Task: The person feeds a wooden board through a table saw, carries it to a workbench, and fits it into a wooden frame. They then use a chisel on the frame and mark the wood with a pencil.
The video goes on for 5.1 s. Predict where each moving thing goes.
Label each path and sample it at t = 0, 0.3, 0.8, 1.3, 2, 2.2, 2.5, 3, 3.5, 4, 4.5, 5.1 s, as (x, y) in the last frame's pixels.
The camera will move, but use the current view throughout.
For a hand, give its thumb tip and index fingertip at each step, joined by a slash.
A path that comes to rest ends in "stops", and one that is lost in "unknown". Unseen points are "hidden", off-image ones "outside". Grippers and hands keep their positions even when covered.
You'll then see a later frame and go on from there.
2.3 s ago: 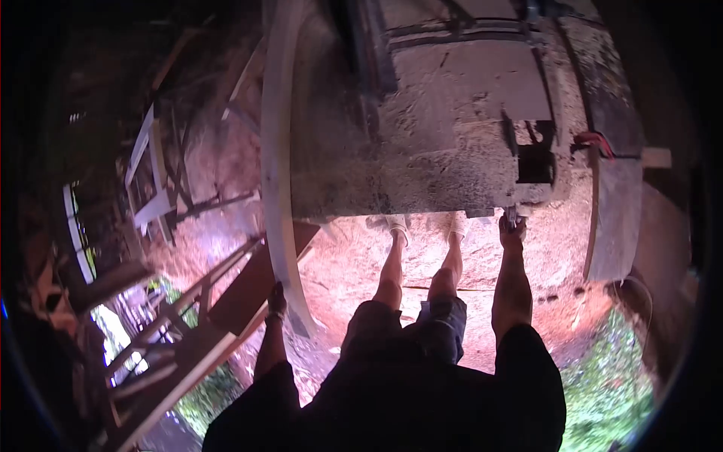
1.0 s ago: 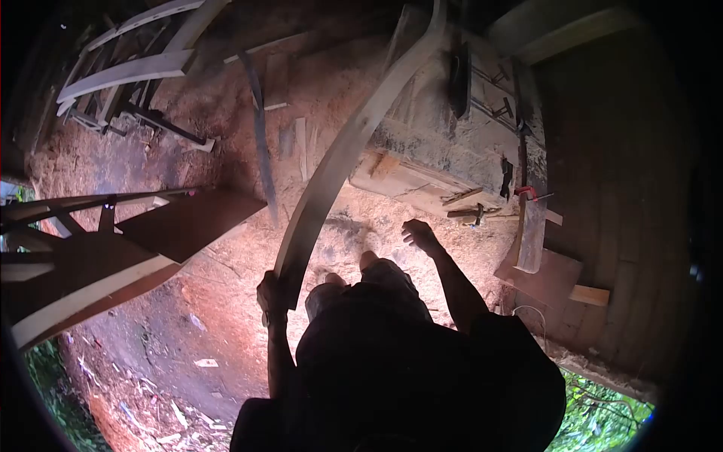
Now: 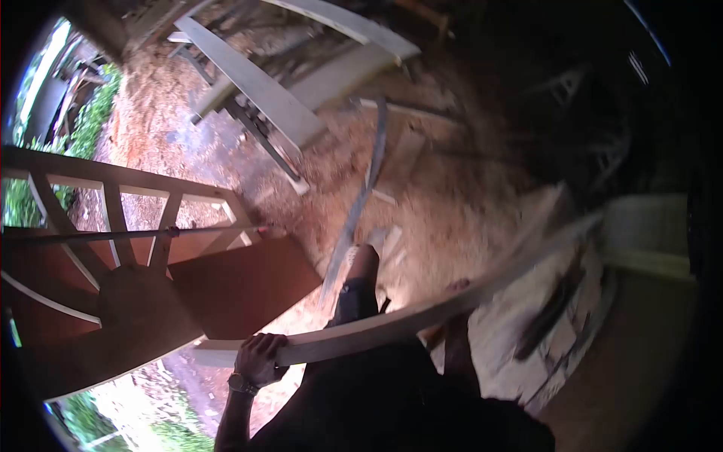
long wooden board: (401, 322) (422, 252) (452, 183) (473, 116) (445, 55) (439, 45) (424, 20) (392, 1) outside outside (275, 9) (267, 18)
left hand: (288, 359)/(283, 343) (298, 245)/(289, 222) (343, 105)/(339, 83) (378, 49)/(368, 30) (453, 12)/(444, 14) (437, 6)/(433, 9) outside outside outside outside outside outside
right hand: (478, 289)/(470, 286) (442, 232)/(455, 225) (498, 142)/(510, 132) (524, 87)/(521, 79) (455, 9)/(447, 8) (437, 6)/(431, 6) outside outside outside outside outside outside/(241, 1)

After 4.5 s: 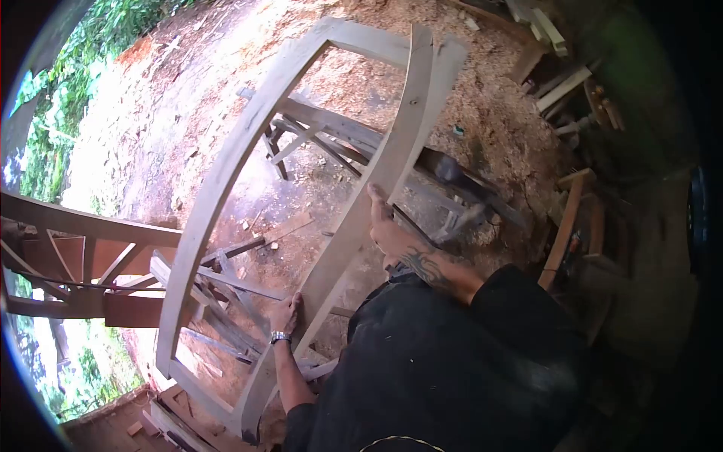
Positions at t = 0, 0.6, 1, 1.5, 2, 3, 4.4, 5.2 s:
long wooden board: (345, 249) (323, 232) (319, 228) (285, 252) (318, 231) (352, 150) stops
left hand: (298, 297)/(297, 308) (273, 244)/(274, 247) (274, 238)/(277, 248) (268, 240)/(267, 245) (280, 247)/(281, 253) (454, 205)/(447, 188) (496, 65)/(490, 66) (419, 0)/(421, 6)
right hand: (374, 184)/(369, 193) (340, 159)/(339, 166) (363, 157)/(365, 164) (482, 267)/(483, 271) (472, 281)/(471, 283) (539, 299)/(536, 300) (546, 55)/(546, 57) outside

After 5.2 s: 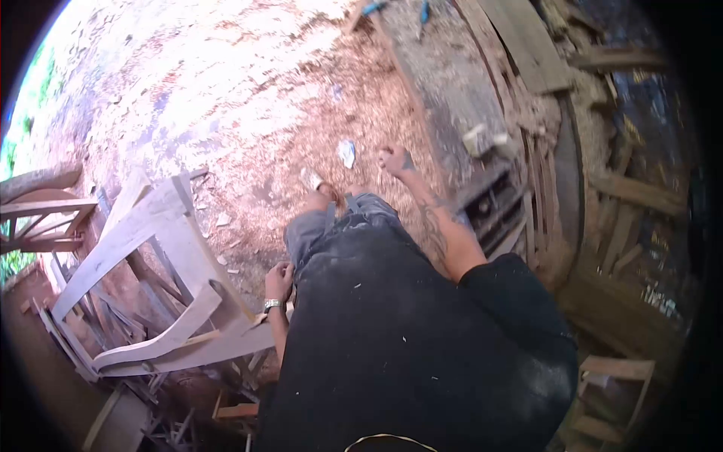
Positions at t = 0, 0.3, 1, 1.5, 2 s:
chisel with blue and black handle: (372, 8) (372, 8) (368, 2) outside (274, 111)
left hand: (288, 269)/(289, 271) (242, 246)/(246, 247) (335, 248)/(339, 247) (292, 248)/(297, 249) (269, 255)/(270, 254)
right hand: (383, 156)/(380, 154) (380, 81)/(379, 84) (361, 9)/(365, 13) (358, 6)/(363, 11) (295, 112)/(287, 105)

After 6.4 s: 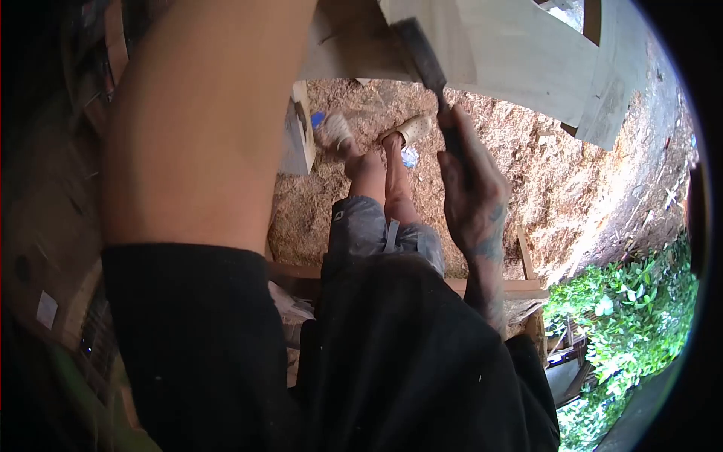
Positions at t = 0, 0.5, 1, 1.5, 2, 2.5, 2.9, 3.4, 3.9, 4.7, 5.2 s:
chisel with blue and black handle: hidden hidden (459, 144) (443, 146) (442, 135) (441, 138) (438, 128) (433, 111) (419, 93) (399, 59) (434, 224)

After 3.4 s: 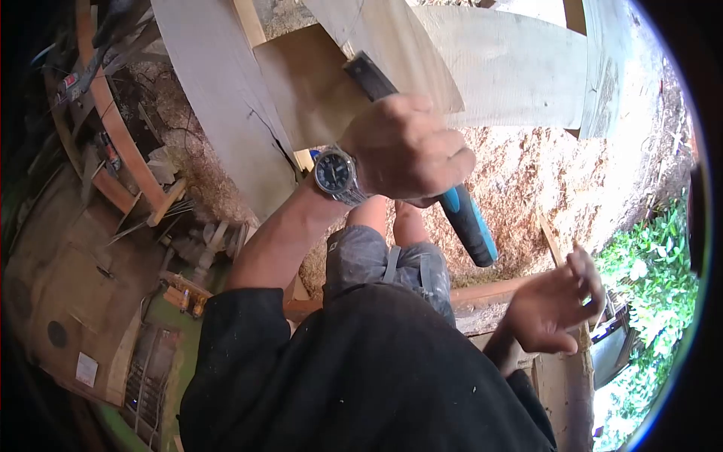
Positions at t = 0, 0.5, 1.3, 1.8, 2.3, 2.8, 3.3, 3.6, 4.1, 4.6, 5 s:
chisel with blue and black handle: (435, 172) (419, 157) (392, 128) (454, 262) (491, 282) (503, 288) (488, 325) (483, 313) hidden hidden hidden
left hand: (450, 166)/(437, 162) (433, 155)/(420, 148) (407, 132)/(403, 117) (434, 285)/(478, 268) (409, 129)/(357, 37) (475, 283)/(474, 258) (450, 264)/(444, 249) (465, 300)/(463, 286) (368, 287)/(362, 283) (276, 278)/(282, 279) (249, 287)/(254, 280)
right hand: (572, 362)/(598, 283) (570, 367)/(599, 291) (518, 246)/(516, 142) (443, 282)/(451, 267) (474, 307)/(472, 310) (492, 287)/(492, 292) (507, 308)/(502, 310) (503, 301)/(500, 303) (540, 255)/(533, 251) (444, 257)/(443, 256) (266, 266)/(287, 264)

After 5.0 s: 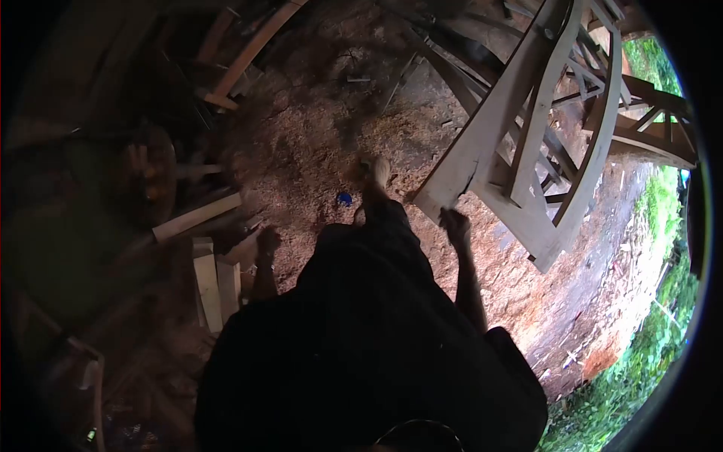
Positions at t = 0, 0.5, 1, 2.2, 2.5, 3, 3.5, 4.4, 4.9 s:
long wooden board: (542, 96) (542, 96) (542, 96) (542, 96) (542, 96) (540, 43) (527, 43) (530, 62) (527, 55)
left hand: (267, 224)/(275, 224) (278, 160)/(282, 162) (283, 52)/(287, 56) outside outside outside/(573, 1) (586, 13)/(571, 7) (584, 35)/(571, 19) (582, 28)/(572, 28)
right hand: (444, 210)/(442, 219) (394, 24)/(390, 22) unknown

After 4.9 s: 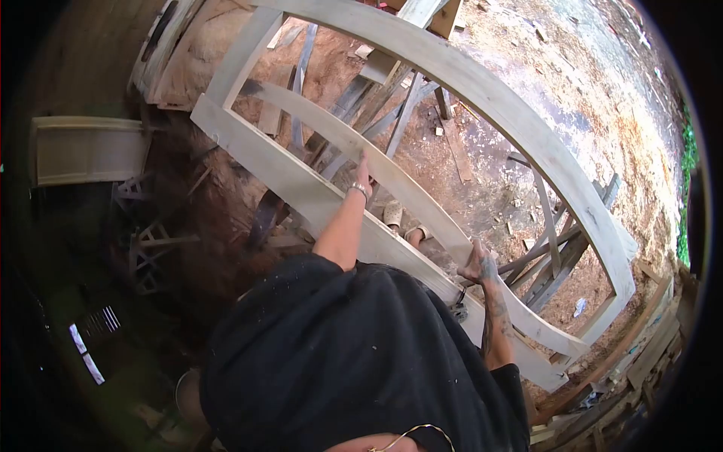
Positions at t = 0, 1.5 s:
long wooden board: (416, 203) (423, 221)
left hand: (363, 150)/(365, 160) (402, 181)/(409, 188)

